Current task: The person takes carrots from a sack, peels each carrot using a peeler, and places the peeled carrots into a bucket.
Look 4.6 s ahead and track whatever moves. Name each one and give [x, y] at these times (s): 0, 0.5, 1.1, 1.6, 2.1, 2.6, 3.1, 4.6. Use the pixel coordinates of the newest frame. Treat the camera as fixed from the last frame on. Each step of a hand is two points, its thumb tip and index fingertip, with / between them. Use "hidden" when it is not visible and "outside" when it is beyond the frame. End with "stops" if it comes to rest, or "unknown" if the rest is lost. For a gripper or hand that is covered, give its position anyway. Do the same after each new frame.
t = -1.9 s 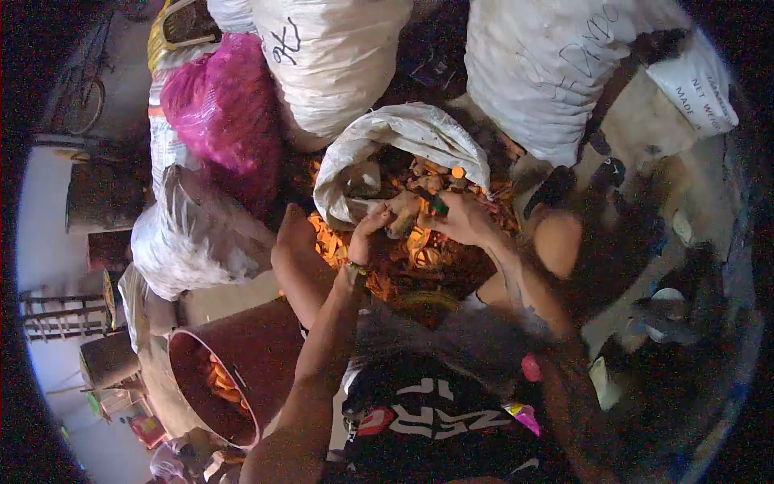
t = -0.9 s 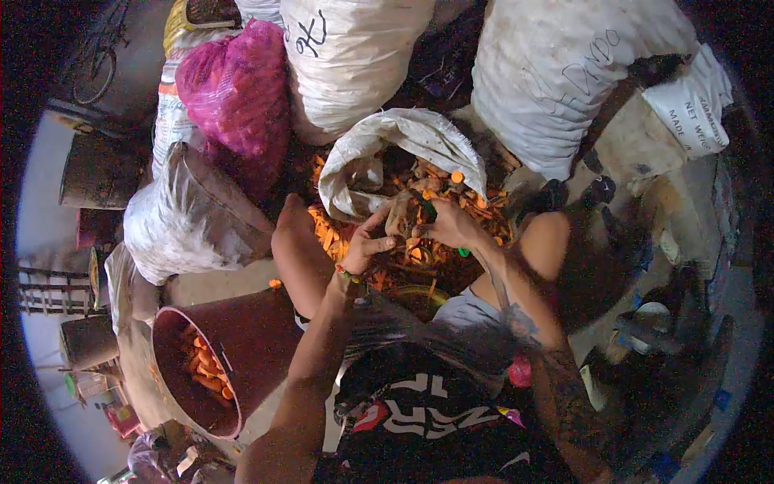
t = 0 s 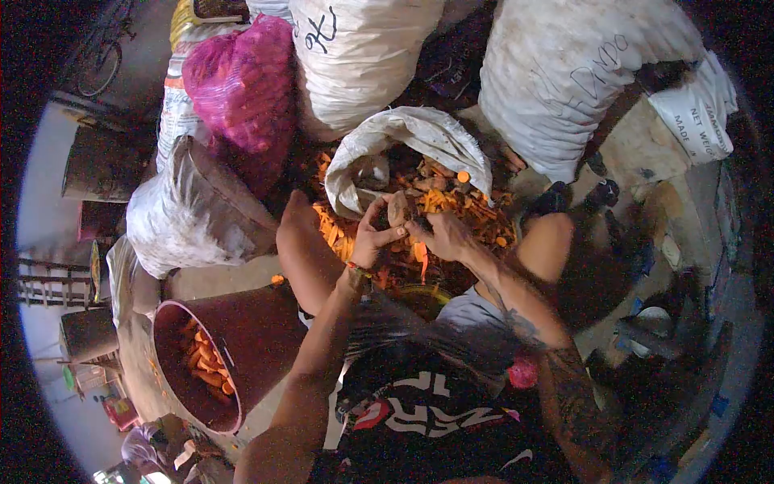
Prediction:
red peeler with green-handled knife: [421, 240] [420, 236] [438, 189] [442, 192] [454, 171] [462, 169] stops
left hand: [405, 230]/[391, 198] [401, 223]/[377, 193] [390, 225]/[391, 209] [396, 226]/[397, 203] [394, 221]/[398, 195] [391, 221]/[401, 200] [387, 220]/[403, 199] [396, 227]/[396, 196]
right hand: [408, 227]/[424, 221] [411, 213]/[417, 210] [425, 199]/[434, 177] [431, 199]/[443, 172] [437, 178]/[445, 162] [439, 176]/[456, 159] [444, 174]/[457, 159] [447, 174]/[457, 169]

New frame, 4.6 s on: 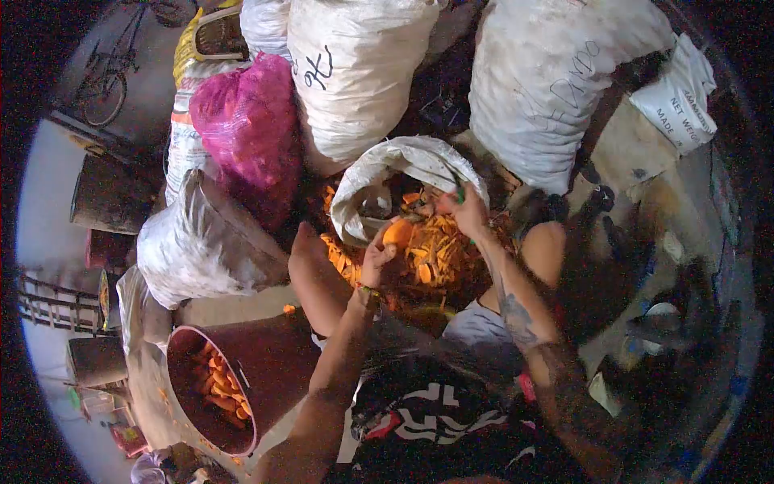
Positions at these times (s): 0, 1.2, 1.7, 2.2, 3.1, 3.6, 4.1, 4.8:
red peeler with green-handled knife: [457, 194] [426, 233] [427, 235] [482, 204] [473, 189] [445, 204] [444, 212] [437, 222]
short thick carrot: [397, 235] [407, 235] [405, 235] [195, 333] hidden hidden hidden hidden
tapered carrot: hidden hidden hidden hidden hidden [413, 219] [411, 239] [405, 249]
left hand: [399, 248]/[397, 221] [398, 234]/[407, 227] [392, 234]/[402, 230] [208, 319]/[204, 311] [397, 212]/[394, 205] [403, 211]/[411, 208] [399, 226]/[416, 219] [390, 231]/[408, 232]
right hand: [443, 197]/[451, 192] [410, 247]/[420, 223] [414, 245]/[422, 228] [474, 200]/[478, 192] [465, 188]/[475, 183] [436, 217]/[446, 185] [432, 226]/[446, 194] [429, 229]/[441, 207]

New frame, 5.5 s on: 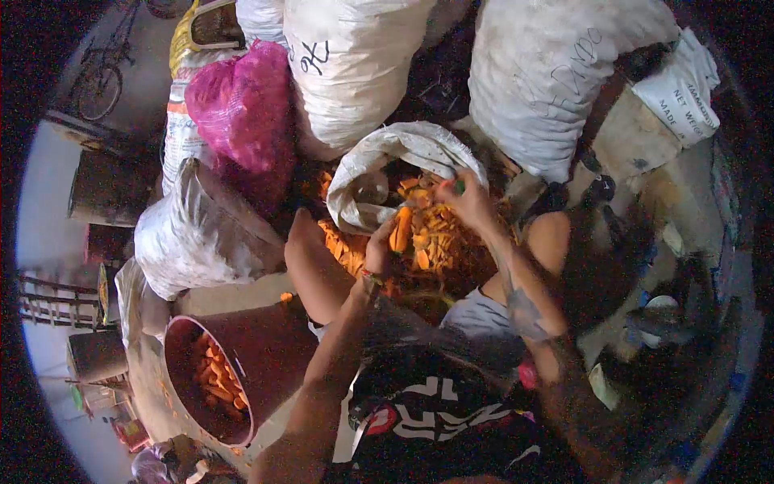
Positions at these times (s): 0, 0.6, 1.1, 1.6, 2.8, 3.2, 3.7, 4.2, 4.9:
red peeler with green-handled knife: [455, 186] [439, 205] [461, 180] [456, 186] [448, 193] [457, 183] [436, 202] [423, 226] [422, 226]
left hand: [393, 220]/[410, 214] [393, 221]/[405, 211] [391, 225]/[408, 218] [390, 224]/[407, 216] [390, 224]/[406, 219] [389, 225]/[407, 218] [390, 230]/[404, 230] [409, 240]/[401, 220] [391, 218]/[408, 212]
right hand: [438, 195]/[450, 176] [428, 212]/[440, 188] [440, 192]/[457, 170] [441, 196]/[457, 179] [430, 198]/[439, 187] [437, 190]/[450, 172] [427, 204]/[438, 183] [407, 240]/[412, 210] [404, 240]/[418, 210]

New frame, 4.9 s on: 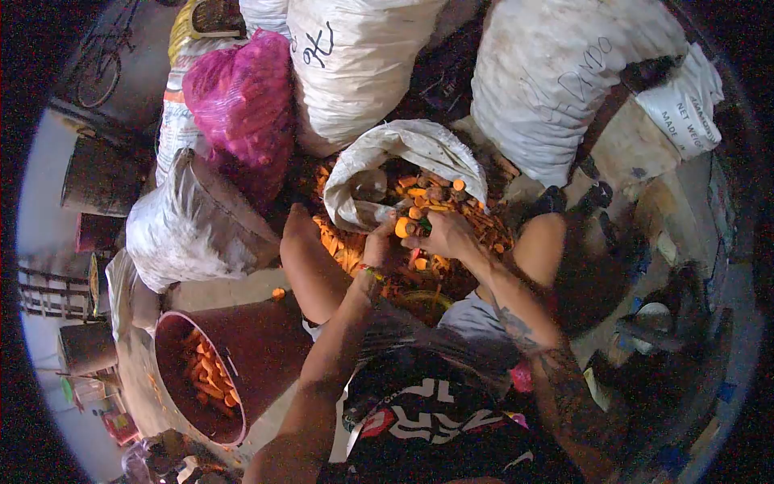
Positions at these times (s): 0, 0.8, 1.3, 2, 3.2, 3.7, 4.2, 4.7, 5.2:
red peeler with green-handled knife: [423, 227] [429, 220] [427, 223] [421, 242] [534, 170] [515, 156] [491, 169] [454, 191] [427, 232]
long slender carrot: hidden hidden hidden hidden hidden hidden hidden [389, 176] [406, 233]
left hand: [392, 217]/[409, 213] [394, 214]/[414, 216] [392, 212]/[413, 211] [383, 207]/[397, 206] [412, 194]/[405, 189] [384, 199]/[378, 194] [405, 176]/[397, 173] [397, 175]/[395, 177] [411, 244]/[407, 224]
right hand: [405, 242]/[420, 211] [410, 240]/[427, 202] [406, 239]/[425, 207] [400, 249]/[411, 232] [526, 153]/[525, 160] [504, 146]/[506, 148] [480, 161]/[488, 159] [451, 183]/[455, 178] [418, 236]/[417, 226]

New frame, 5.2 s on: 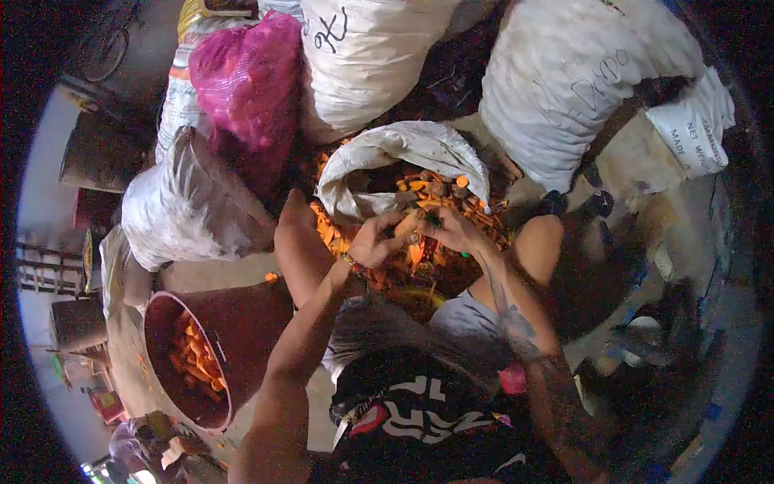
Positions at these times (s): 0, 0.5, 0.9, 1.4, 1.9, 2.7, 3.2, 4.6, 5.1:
red peeler with green-handled knife: [428, 226] [433, 213] [467, 176] [424, 222] [477, 175] [418, 225] [463, 175] [444, 193] [421, 223]
long slender carrot: [406, 226] [385, 246] [390, 242] [393, 231] [397, 233] [394, 232] [398, 228] [387, 222] [401, 225]
left hand: [411, 238]/[408, 217] [386, 212]/[401, 212] [393, 210]/[407, 208] [390, 204]/[407, 201] [398, 210]/[412, 212] [389, 206]/[405, 204] [395, 212]/[406, 210] [379, 202]/[400, 204] [393, 203]/[411, 202]
right hand: [418, 230]/[418, 220] [415, 219]/[420, 207] [444, 179]/[454, 170] [420, 217]/[432, 200] [448, 183]/[455, 176] [419, 214]/[426, 196] [443, 181]/[453, 168] [434, 198]/[448, 176] [400, 243]/[419, 211]

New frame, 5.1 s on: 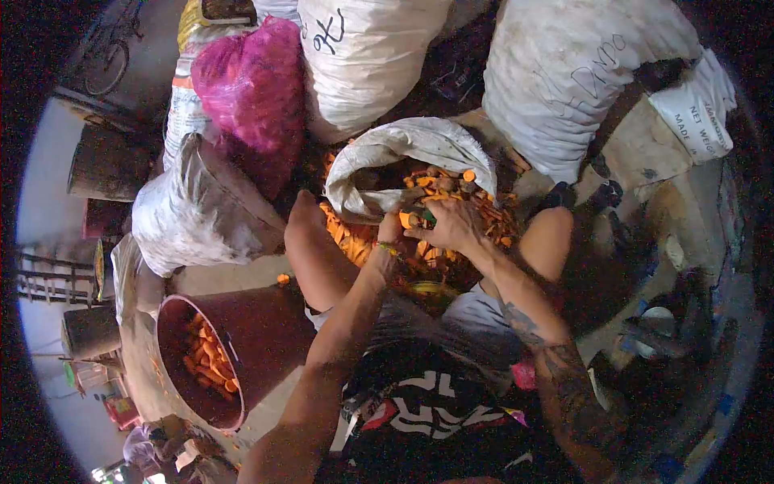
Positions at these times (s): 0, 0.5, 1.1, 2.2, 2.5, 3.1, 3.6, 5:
red peeler with green-handled knife: [427, 218] [435, 241] [450, 228] [441, 197] [429, 230] [422, 211] [469, 163] [426, 214]
long slender carrot: [408, 220] [271, 252] hidden hidden hidden hidden hidden hidden
large carrot: hidden hidden hidden [402, 193] [408, 218] [396, 225] [400, 221] [397, 212]
left hand: [399, 199]/[416, 198] [250, 243]/[265, 237] [412, 174]/[413, 168] [390, 209]/[393, 201] [399, 230]/[405, 222] [388, 213]/[402, 211] [388, 203]/[404, 199] [389, 206]/[401, 196]
right hand: [407, 237]/[425, 205] [417, 249]/[433, 235] [438, 231]/[451, 227] [428, 200]/[435, 194] [421, 221]/[418, 215] [415, 220]/[424, 198] [448, 165]/[465, 155] [425, 208]/[435, 187]

